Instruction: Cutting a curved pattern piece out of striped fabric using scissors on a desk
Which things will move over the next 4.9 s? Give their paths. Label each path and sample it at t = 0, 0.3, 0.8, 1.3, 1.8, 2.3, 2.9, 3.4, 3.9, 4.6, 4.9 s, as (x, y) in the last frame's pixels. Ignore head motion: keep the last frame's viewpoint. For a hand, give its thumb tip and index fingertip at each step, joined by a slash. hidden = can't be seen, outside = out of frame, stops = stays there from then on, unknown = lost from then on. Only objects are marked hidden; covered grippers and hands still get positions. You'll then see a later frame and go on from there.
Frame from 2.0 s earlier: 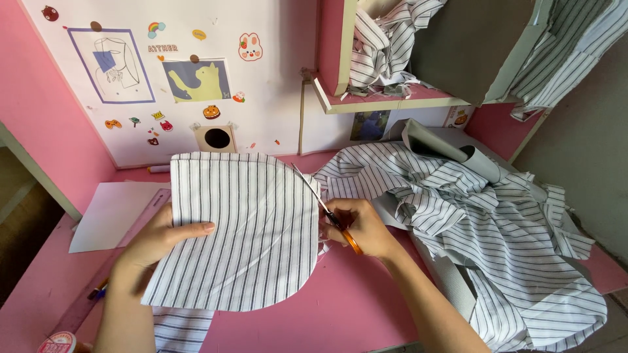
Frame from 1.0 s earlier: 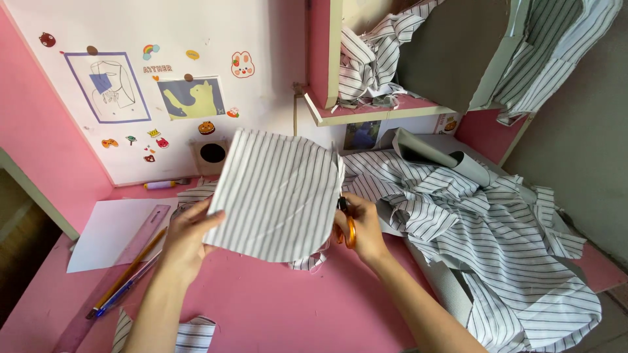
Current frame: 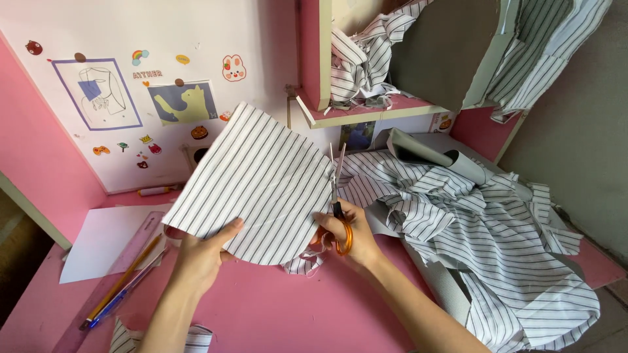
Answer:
curved striped fabric piece: (255, 188) (226, 183) (230, 180) (239, 181) (246, 182) (243, 182) (222, 181) (230, 179) (234, 180) stops
orange-handled scissors: (336, 204) (318, 212) (314, 223) (326, 217) (327, 214) (325, 214) (317, 218) (318, 218) (323, 216) stops
left hand: (241, 226)/(228, 208) (211, 209)/(194, 193) (214, 213)/(196, 196) (225, 220)/(204, 193) (231, 220)/(213, 195) (226, 216)/(204, 196) (207, 210)/(190, 191) (213, 213)/(197, 195) (221, 218)/(202, 192) stops
right hand: (315, 215)/(318, 222) (305, 220)/(303, 223) (298, 228)/(301, 234) (307, 220)/(312, 226) (309, 216)/(321, 226) (304, 220)/(311, 222) (298, 231)/(306, 229) (303, 224)/(304, 231) (307, 223)/(311, 229) (307, 218)/(315, 227) (304, 220)/(312, 227)

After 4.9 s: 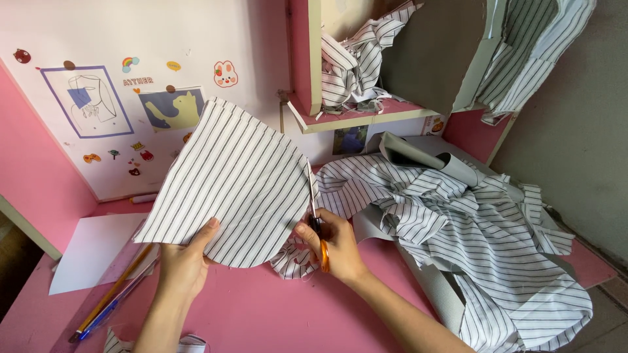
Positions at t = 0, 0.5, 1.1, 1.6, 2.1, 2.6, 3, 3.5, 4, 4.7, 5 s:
curved striped fabric piece: (229, 185) (215, 184) (207, 185) (224, 194) (217, 193) (215, 193) (222, 198) (227, 201) (218, 202) (225, 212) (224, 212)
left hand: (215, 226)/(197, 200) (203, 223)/(185, 195) (193, 217)/(174, 195) (205, 222)/(189, 199) (200, 221)/(182, 197) (196, 220)/(179, 198) (204, 226)/(189, 203) (211, 229)/(191, 199) (205, 226)/(187, 199) (211, 232)/(195, 202) (205, 229)/(192, 200)
right hand: (296, 226)/(305, 232) (291, 232)/(312, 239) (290, 242)/(298, 238) (298, 231)/(301, 235) (289, 238)/(299, 236) (293, 235)/(298, 236) (296, 233)/(299, 236) (293, 234)/(302, 234) (291, 241)/(300, 235) (305, 242)/(303, 236) (307, 242)/(305, 236)

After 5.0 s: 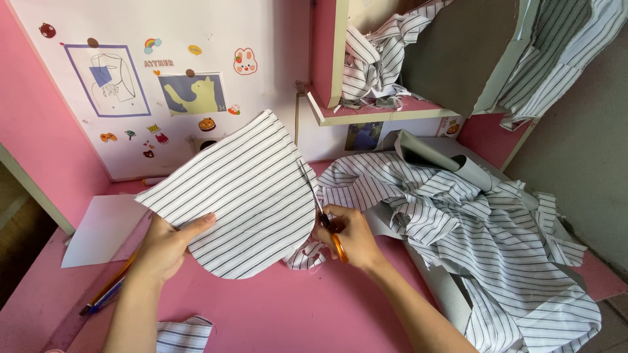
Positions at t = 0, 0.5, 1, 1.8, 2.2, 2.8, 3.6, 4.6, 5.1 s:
curved striped fabric piece: (238, 197) (239, 199) (243, 201) (234, 200) (228, 198) (236, 204) (239, 206) (248, 217) (252, 221)
left hand: (220, 213)/(208, 184) (219, 214)/(211, 189) (222, 217)/(217, 190) (220, 209)/(210, 188) (216, 208)/(200, 182) (222, 212)/(205, 184) (224, 215)/(214, 192) (235, 221)/(226, 201) (239, 225)/(230, 203)

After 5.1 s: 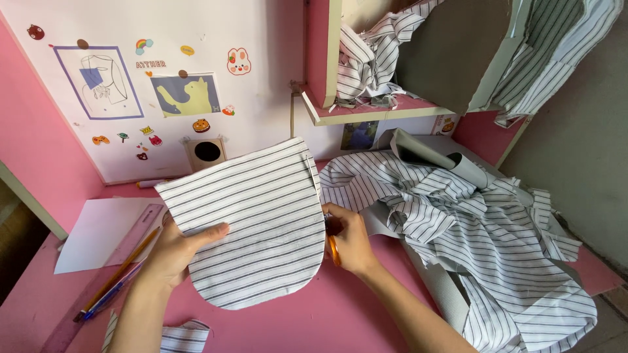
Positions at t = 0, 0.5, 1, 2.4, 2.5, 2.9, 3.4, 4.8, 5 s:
curved striped fabric piece: (248, 224) (247, 225) (251, 232) (257, 243) (256, 243) (254, 228) (264, 294) (255, 302) (255, 303)
orange-handled scissors: (329, 222) (328, 222) (328, 221) (330, 214) (330, 214) (338, 200) (307, 227) (307, 256) (302, 256)
left hand: (235, 228)/(225, 205) (235, 230)/(228, 206) (236, 235)/(231, 215) (239, 241)/(234, 217) (239, 238)/(234, 215) (227, 223)/(224, 202) (264, 243)/(259, 242) (237, 223)/(232, 215) (239, 227)/(231, 220)
right hand: (313, 231)/(311, 223) (309, 230)/(307, 226) (304, 223)/(308, 216) (311, 222)/(311, 217) (311, 222)/(310, 217) (316, 213)/(317, 212) (292, 254)/(292, 243) (301, 281)/(300, 275) (299, 279)/(299, 276)

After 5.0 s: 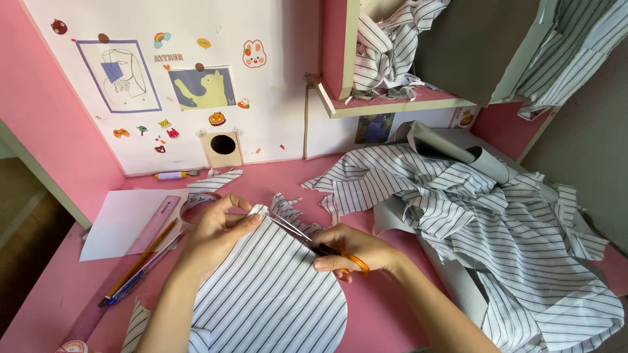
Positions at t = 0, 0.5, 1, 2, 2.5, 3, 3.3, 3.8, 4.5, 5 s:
curved striped fabric piece: (270, 292) (268, 291) (274, 295) (272, 298) (272, 298) (274, 300) (274, 299) (281, 298) (279, 302) (280, 303)
orange-handled scissors: (317, 247) (314, 250) (307, 250) (305, 251) (304, 249) (311, 235) (313, 225) (308, 233) (314, 246) (312, 246)
left hand: (255, 217)/(247, 211) (259, 220)/(240, 209) (274, 229)/(256, 219) (277, 233)/(258, 213) (275, 234)/(256, 213) (282, 237)/(274, 230) (283, 241)/(273, 223) (290, 235)/(270, 216) (286, 235)/(260, 218) (288, 232)/(259, 215)
right hand: (313, 269)/(314, 267) (314, 276)/(302, 268) (300, 266)/(284, 254) (300, 266)/(282, 249) (305, 264)/(284, 245) (302, 255)/(293, 242) (301, 245)/(296, 239) (296, 255)/(289, 242) (304, 270)/(300, 247) (298, 270)/(293, 246)

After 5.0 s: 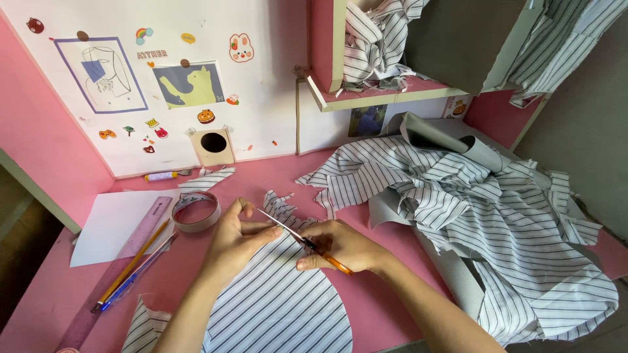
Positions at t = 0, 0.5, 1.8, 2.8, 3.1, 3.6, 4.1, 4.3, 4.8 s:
curved striped fabric piece: (277, 302) (279, 296) (277, 275) (279, 294) (279, 295) (277, 293) (278, 293) (277, 291) (277, 265)
orange-handled scissors: (307, 243) (305, 245) (323, 207) (306, 242) (305, 243) (305, 243) (304, 241) (305, 239) (340, 192)
left hand: (282, 230)/(252, 214) (281, 227)/(249, 211) (247, 214)/(224, 202) (272, 228)/(240, 215) (276, 224)/(244, 209) (275, 225)/(244, 210) (274, 225)/(243, 210) (271, 225)/(241, 210) (227, 201)/(199, 200)
right hand: (294, 268)/(288, 244) (282, 266)/(282, 243) (309, 230)/(305, 222) (291, 268)/(287, 252) (283, 266)/(283, 242) (280, 266)/(286, 244) (286, 271)/(290, 245) (283, 266)/(289, 247) (312, 215)/(318, 193)

